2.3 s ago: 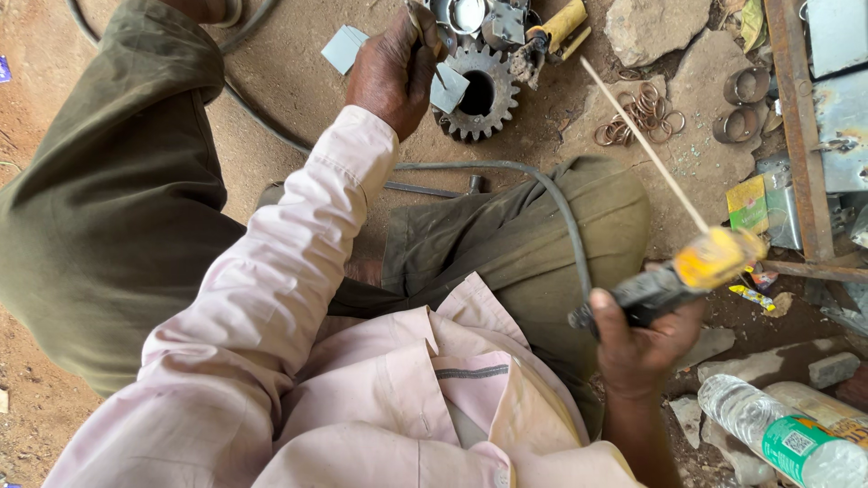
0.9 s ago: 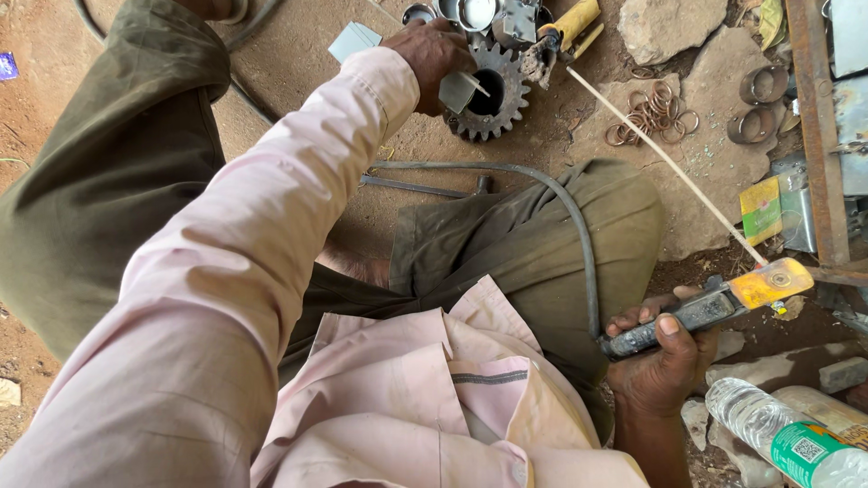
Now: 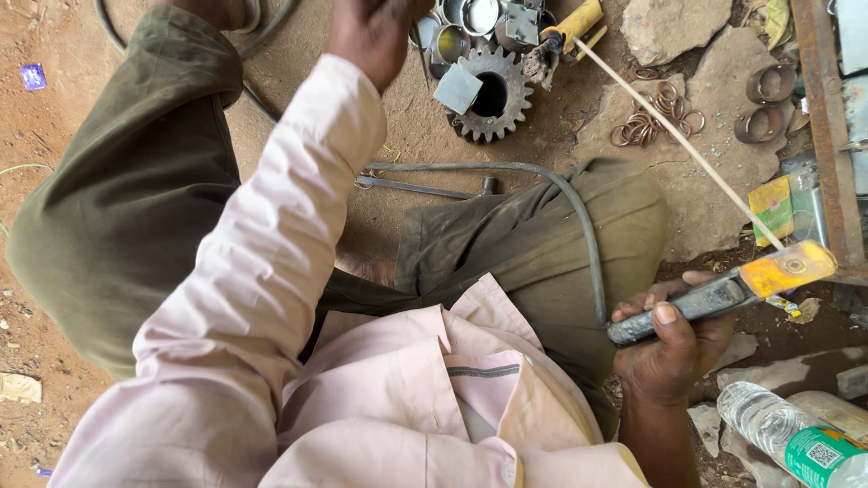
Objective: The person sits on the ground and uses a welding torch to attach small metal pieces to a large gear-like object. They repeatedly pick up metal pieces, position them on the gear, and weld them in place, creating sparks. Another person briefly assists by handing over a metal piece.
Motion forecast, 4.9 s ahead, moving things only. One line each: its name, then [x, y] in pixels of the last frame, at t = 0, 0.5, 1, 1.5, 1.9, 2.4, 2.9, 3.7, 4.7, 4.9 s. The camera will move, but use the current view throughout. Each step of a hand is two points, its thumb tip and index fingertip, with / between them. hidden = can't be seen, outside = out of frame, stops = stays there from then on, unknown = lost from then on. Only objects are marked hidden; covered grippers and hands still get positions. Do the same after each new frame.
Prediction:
yellow and black electrode holder with welding rod: [726, 291] [673, 274] [639, 244] [653, 240] [656, 231] [645, 237] [705, 241] [645, 246] [612, 250] [613, 247]
thin metal rod: [448, 62] [428, 46] [435, 51] [443, 34] [448, 34] [453, 28] [455, 22] stops
right hand: [665, 308]/[692, 279] [606, 297]/[657, 266] [580, 273]/[629, 248] [588, 266]/[636, 240] [593, 261]/[643, 237] [579, 265]/[627, 249] [664, 252]/[668, 241] [572, 268]/[623, 249] [552, 276]/[607, 248] [555, 276]/[607, 251]

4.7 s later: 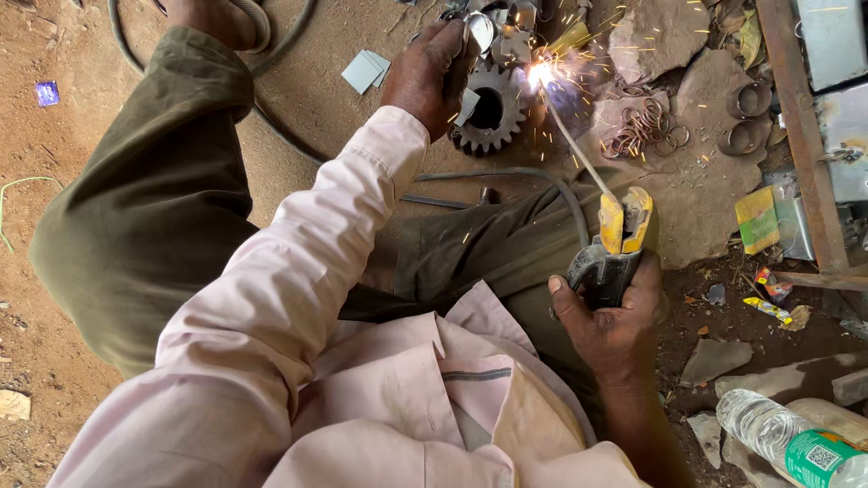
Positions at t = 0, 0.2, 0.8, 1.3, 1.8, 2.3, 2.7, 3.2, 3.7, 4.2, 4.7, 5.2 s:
yellow and black electrode holder with welding rod: [613, 255] [614, 252] [602, 274] [600, 275] [598, 277] [622, 289] [560, 297] [541, 279] [541, 275] [547, 292] [571, 311] [570, 308]
thin metal rod: [465, 41] [467, 39] [469, 33] [470, 35] [472, 36] [463, 36] [455, 62] [471, 32] [474, 31] [475, 31] hidden hidden
left hand: [468, 55]/[470, 50] [468, 54]/[469, 48] [470, 52]/[474, 48] [471, 52]/[472, 48] [470, 51]/[478, 39] [466, 49]/[467, 50] [469, 45]/[462, 49] [479, 49]/[477, 48] [475, 42]/[481, 28] [477, 44]/[481, 38] [479, 47]/[482, 39] [481, 50]/[488, 34]
right hand: [555, 280]/[608, 254] [558, 280]/[608, 256] [552, 311]/[595, 264] [547, 314]/[588, 276] [547, 314]/[587, 274] [562, 322]/[610, 283] [515, 334]/[556, 292] [494, 312]/[539, 276] [496, 309]/[539, 275] [499, 323]/[542, 280] [521, 339]/[569, 307] [523, 336]/[564, 307]

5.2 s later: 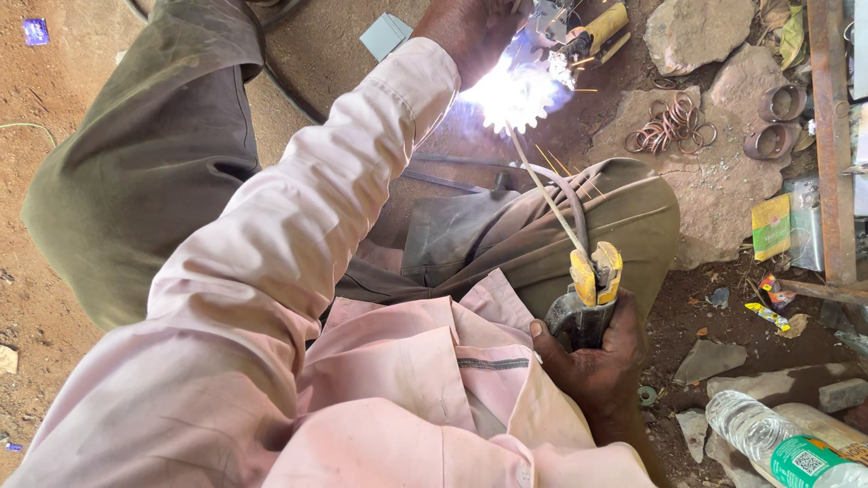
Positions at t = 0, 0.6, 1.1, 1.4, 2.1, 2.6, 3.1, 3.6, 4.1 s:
yellow and black electrode holder with welding rod: [589, 301] [617, 305] [568, 303] [568, 297] [586, 310] [648, 269] [610, 220] stops
thin metal rod: hidden hidden hidden hidden hidden [443, 47] [419, 55] [423, 54] [413, 47]
right hand: [537, 326]/[581, 300] [558, 330]/[614, 289] [524, 328]/[571, 287] [523, 326]/[570, 286] [535, 332]/[582, 291] [578, 305]/[634, 266] [546, 259]/[595, 230] [545, 258]/[589, 234] [545, 258]/[591, 225]

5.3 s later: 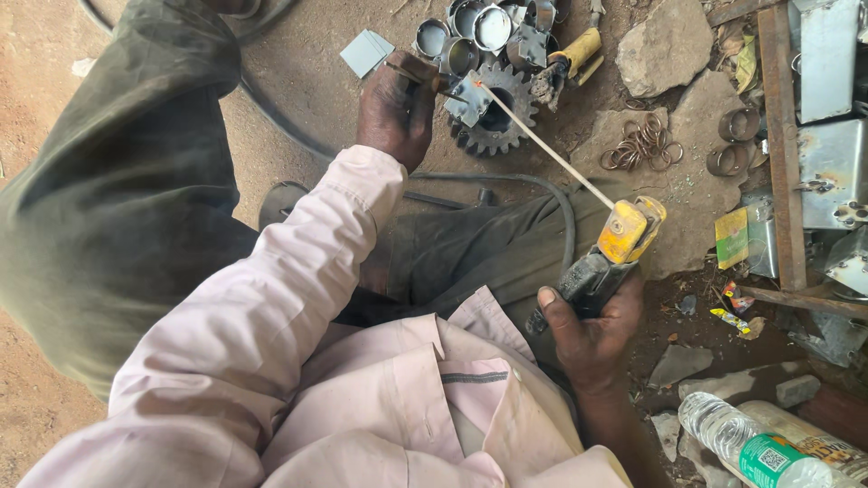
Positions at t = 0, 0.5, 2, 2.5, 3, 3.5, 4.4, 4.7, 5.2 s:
yellow and black electrode holder with welding rod: [609, 260] [603, 258] [666, 281] [659, 282] [656, 276] [650, 273] [656, 275] [654, 270] [642, 251]
thin metal rod: [427, 83] [425, 81] [421, 68] outside [390, 74] outside outside outside outside
square metal plate on a ring: [469, 99] [469, 99] [465, 106] outside outside stops
left hand: [431, 80]/[430, 78] [429, 80]/[430, 75] [441, 70]/[440, 67] outside/[418, 6] [400, 45]/[398, 45] outside outside outside outside
right hand: [550, 295]/[591, 266] [546, 292]/[585, 267] [654, 293]/[641, 268] [653, 292]/[635, 269] [670, 291]/[634, 267] [660, 297]/[627, 268] [658, 286]/[633, 259] [660, 288]/[631, 262] [653, 261]/[625, 236]

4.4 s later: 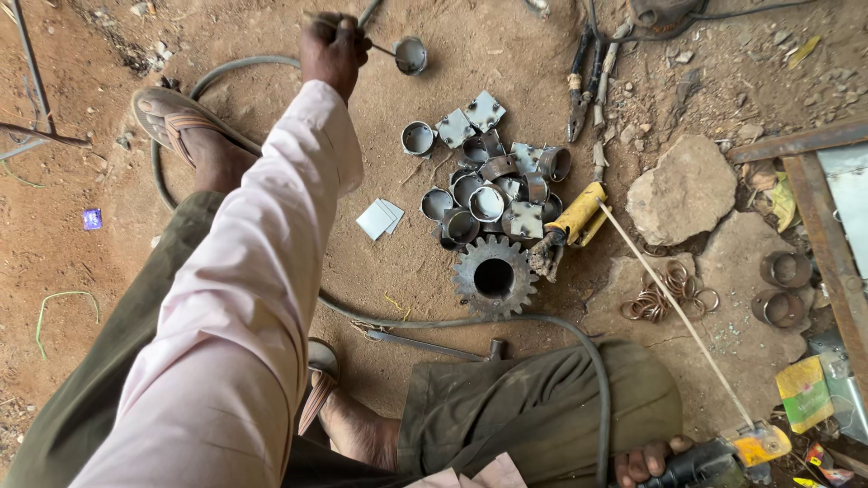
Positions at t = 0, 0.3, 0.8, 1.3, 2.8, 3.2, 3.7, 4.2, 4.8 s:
yellow and black electrode holder with welding rod: [712, 460] [709, 463] [692, 472] [701, 484] hidden hidden hidden hidden hidden
thin metal rod: [355, 35] [341, 35] [365, 117] [416, 294] [386, 415] [388, 405] [390, 404] [388, 389] [378, 382]
left hand: [344, 18]/[353, 23] [327, 16]/[338, 16] [384, 114]/[390, 116] [448, 264]/[450, 256] [397, 403]/[410, 385] [398, 388]/[413, 367] [404, 383]/[416, 365] [411, 373]/[419, 358] [399, 364]/[407, 351]
right hand: [718, 472]/[680, 437] [719, 484]/[678, 445] [700, 472]/[662, 428] [714, 478]/[679, 447] outside outside outside outside [661, 458]/[687, 458]

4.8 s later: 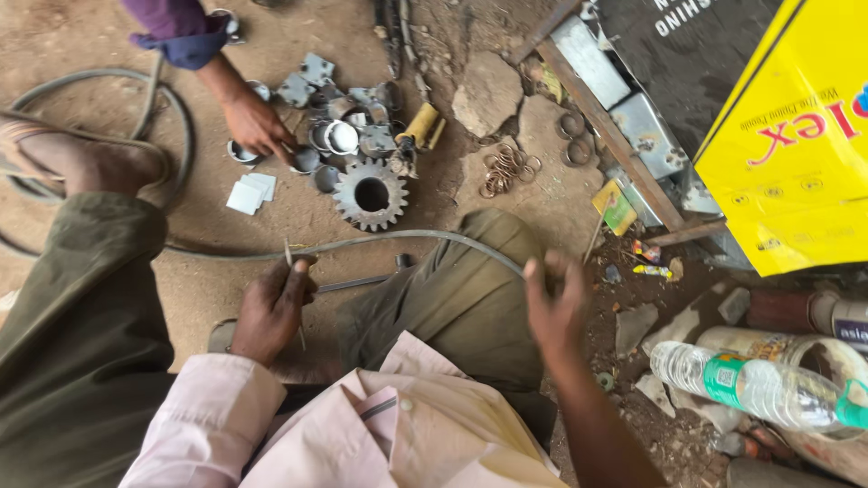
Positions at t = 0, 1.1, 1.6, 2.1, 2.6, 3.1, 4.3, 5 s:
thin metal rod: [294, 291] [310, 296] [301, 300] [347, 296] [347, 289] [345, 289] [337, 272] [337, 272]
short rusty pipe ring: [576, 152] [498, 193] [394, 218] [390, 220] [390, 218] [389, 216] [387, 201] [387, 201]
left hand: [305, 267]/[314, 264] [310, 268]/[330, 265] [300, 269]/[318, 264] [350, 293]/[347, 294] [354, 291]/[348, 296] [353, 288]/[346, 295] outside unknown
right hand: [530, 265]/[550, 261] [504, 208]/[509, 198] [392, 231]/[400, 187] [387, 236]/[408, 187] [391, 226]/[409, 187] [391, 222]/[408, 184] [555, 152]/[559, 143] [525, 147]/[532, 148]

